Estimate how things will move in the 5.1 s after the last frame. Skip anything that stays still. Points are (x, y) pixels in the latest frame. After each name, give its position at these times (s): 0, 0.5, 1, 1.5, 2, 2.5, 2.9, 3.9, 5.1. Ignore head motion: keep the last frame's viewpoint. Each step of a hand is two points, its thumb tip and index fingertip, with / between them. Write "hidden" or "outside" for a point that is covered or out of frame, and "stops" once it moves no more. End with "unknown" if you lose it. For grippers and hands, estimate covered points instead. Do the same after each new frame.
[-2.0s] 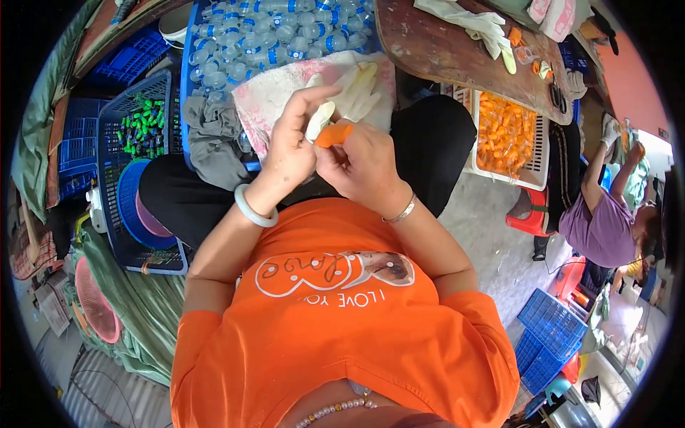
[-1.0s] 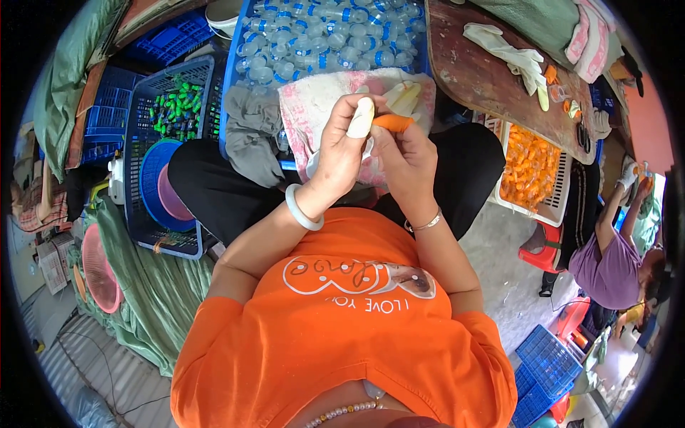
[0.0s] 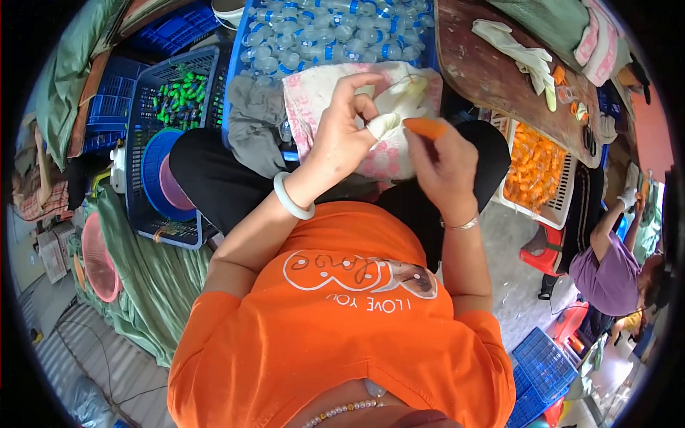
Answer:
left hand: (390, 122)/(381, 81) (368, 142)/(393, 100) (367, 154)/(394, 121) (378, 134)/(386, 104) (164, 167)/(312, 367) (72, 340)/(148, 392) (105, 392)/(136, 392) (110, 339)/(131, 337) (96, 362)/(117, 347)
right hand: (405, 139)/(407, 130) (397, 162)/(395, 152) (380, 171)/(386, 163) (383, 158)/(393, 146) (372, 166)/(378, 160) (346, 187)/(353, 180) (326, 198)/(335, 193) (308, 192)/(310, 185) (324, 175)/(323, 169)

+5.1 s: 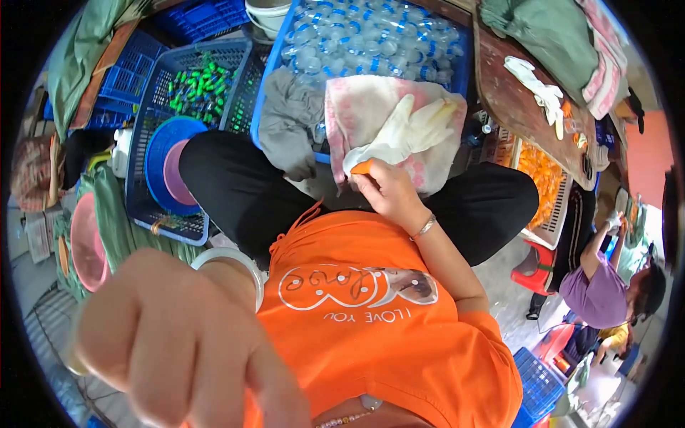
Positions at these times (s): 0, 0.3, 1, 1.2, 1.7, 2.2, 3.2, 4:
white latex glove: (400, 135) (400, 135) (402, 138) (401, 137) (404, 129) (406, 126) (410, 118) (400, 109)
left hand: (125, 372)/(149, 344) (354, 207)/(356, 224) (363, 169)/(361, 158) (366, 156)/(366, 146) (382, 175)/(392, 168) (366, 118)/(386, 117) (363, 111)/(401, 107) (353, 83)/(400, 89)
right hand: (361, 180)/(360, 174) (424, 144)/(426, 139) (376, 175)/(387, 163) (392, 165)/(403, 158) (392, 155)/(398, 149) (391, 169)/(388, 158) (393, 146)/(402, 137) (386, 158)/(386, 156)

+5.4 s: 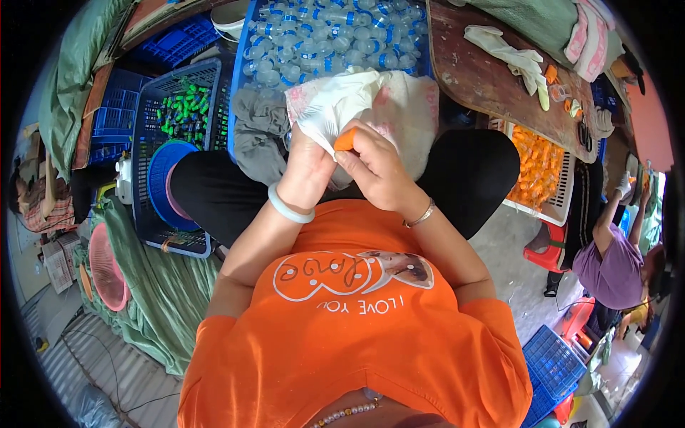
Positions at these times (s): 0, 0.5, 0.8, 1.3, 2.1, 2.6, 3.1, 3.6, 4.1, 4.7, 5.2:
white latex glove: (337, 103) (345, 106) (344, 115) (364, 131) (350, 119) (341, 116) (342, 128) (337, 135) (338, 128) (330, 115) (341, 123)
left hand: (330, 93)/(353, 81) (348, 89)/(367, 77) (351, 97)/(367, 80) (367, 119)/(382, 103) (374, 116)/(368, 80) (375, 111)/(363, 67) (376, 127)/(388, 102) (353, 117)/(369, 96) (337, 96)/(377, 88) (323, 78)/(355, 68) (340, 93)/(375, 97)
right hand: (342, 152)/(343, 148) (337, 176)/(340, 172) (344, 183)/(345, 180) (343, 199)/(345, 194) (366, 171)/(372, 161) (358, 177)/(358, 169) (346, 182)/(349, 171) (345, 160)/(350, 153) (342, 162)/(345, 157) (338, 166)/(341, 160) (332, 183)/(333, 179)

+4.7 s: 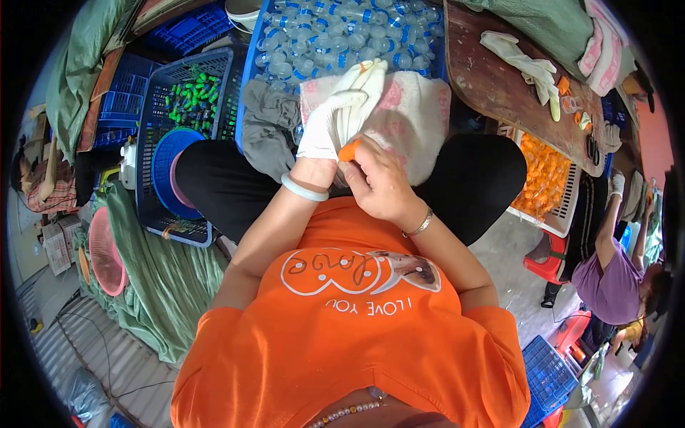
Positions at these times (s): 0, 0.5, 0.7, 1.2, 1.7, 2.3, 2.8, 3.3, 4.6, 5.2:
white latex glove: (340, 112) (352, 121) (356, 128) (341, 113) (346, 123) (349, 114) (346, 119) (338, 113) (332, 158) (333, 171)
left hand: (336, 75)/(368, 67) (351, 91)/(386, 97) (393, 123)/(395, 94) (389, 102)/(357, 55) (399, 124)/(373, 80) (390, 113)/(367, 94) (386, 82)/(383, 76) (351, 59)/(377, 58) (373, 129)/(390, 132) (376, 136)/(389, 146)
right hand: (345, 163)/(349, 158) (339, 180)/(340, 177) (352, 180)/(348, 175) (374, 151)/(376, 138) (364, 176)/(361, 167) (343, 165)/(347, 154) (333, 186)/(333, 176) (353, 150)/(357, 139) (404, 133)/(395, 124) (395, 139)/(396, 134)

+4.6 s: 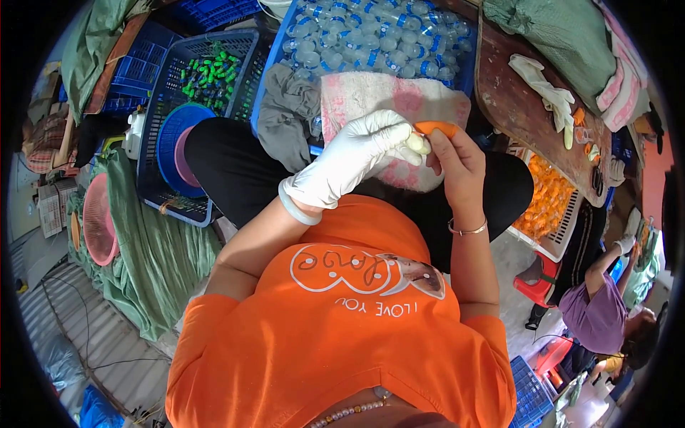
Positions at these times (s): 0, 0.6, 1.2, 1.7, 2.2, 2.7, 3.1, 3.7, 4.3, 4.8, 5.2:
white latex glove: (355, 152) (353, 165) (357, 179) (356, 172) (355, 148) (347, 142) (347, 142) (354, 157) (348, 167) (358, 173) (364, 172)
left hand: (400, 129)/(415, 135) (401, 136)/(412, 148) (409, 143)/(434, 171) (396, 123)/(424, 154) (400, 116)/(399, 113) (396, 116)/(373, 77) (394, 125)/(386, 80) (389, 123)/(407, 118) (395, 133)/(424, 144) (409, 149)/(428, 175) (395, 131)/(430, 155)
right hand: (428, 138)/(420, 128) (417, 142)/(419, 138) (417, 156)/(416, 145) (416, 142)/(413, 138) (404, 145)/(408, 139) (378, 152)/(386, 149) (385, 156)/(391, 147) (417, 128)/(413, 115) (415, 141)/(411, 127) (409, 147)/(409, 140) (409, 149)/(406, 139)

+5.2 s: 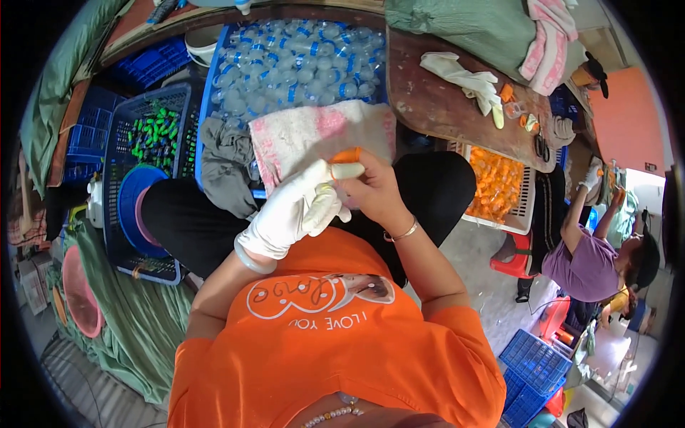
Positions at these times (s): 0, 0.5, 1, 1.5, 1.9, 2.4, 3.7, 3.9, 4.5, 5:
white latex glove: (294, 209) (284, 201) (288, 198) (293, 195) (297, 192) (309, 188) (303, 197) (304, 201) (311, 196) (311, 189)
small orange rubber band: hidden hidden hidden (505, 110) (510, 108) (376, 147) (338, 166) (340, 170) (342, 163) (347, 150)
small orange rubber band: (522, 121) (522, 121) (522, 121) (522, 121) (522, 121) (522, 121) (522, 121) (522, 121) (522, 122) (459, 133)
small clear plastic cap: (513, 109) (513, 109) (518, 107) (519, 96) stops
left hand: (314, 164)/(353, 176) (305, 155)/(336, 154) (317, 161)/(340, 163) unknown
right hand: (336, 174)/(331, 166) (522, 119)/(531, 110) (523, 106)/(529, 96) (525, 99)/(531, 96) (511, 110)/(519, 109) (392, 146)/(383, 143) (350, 160)/(349, 160) (352, 162)/(350, 162) (519, 127)/(526, 127) (468, 127)/(463, 129)

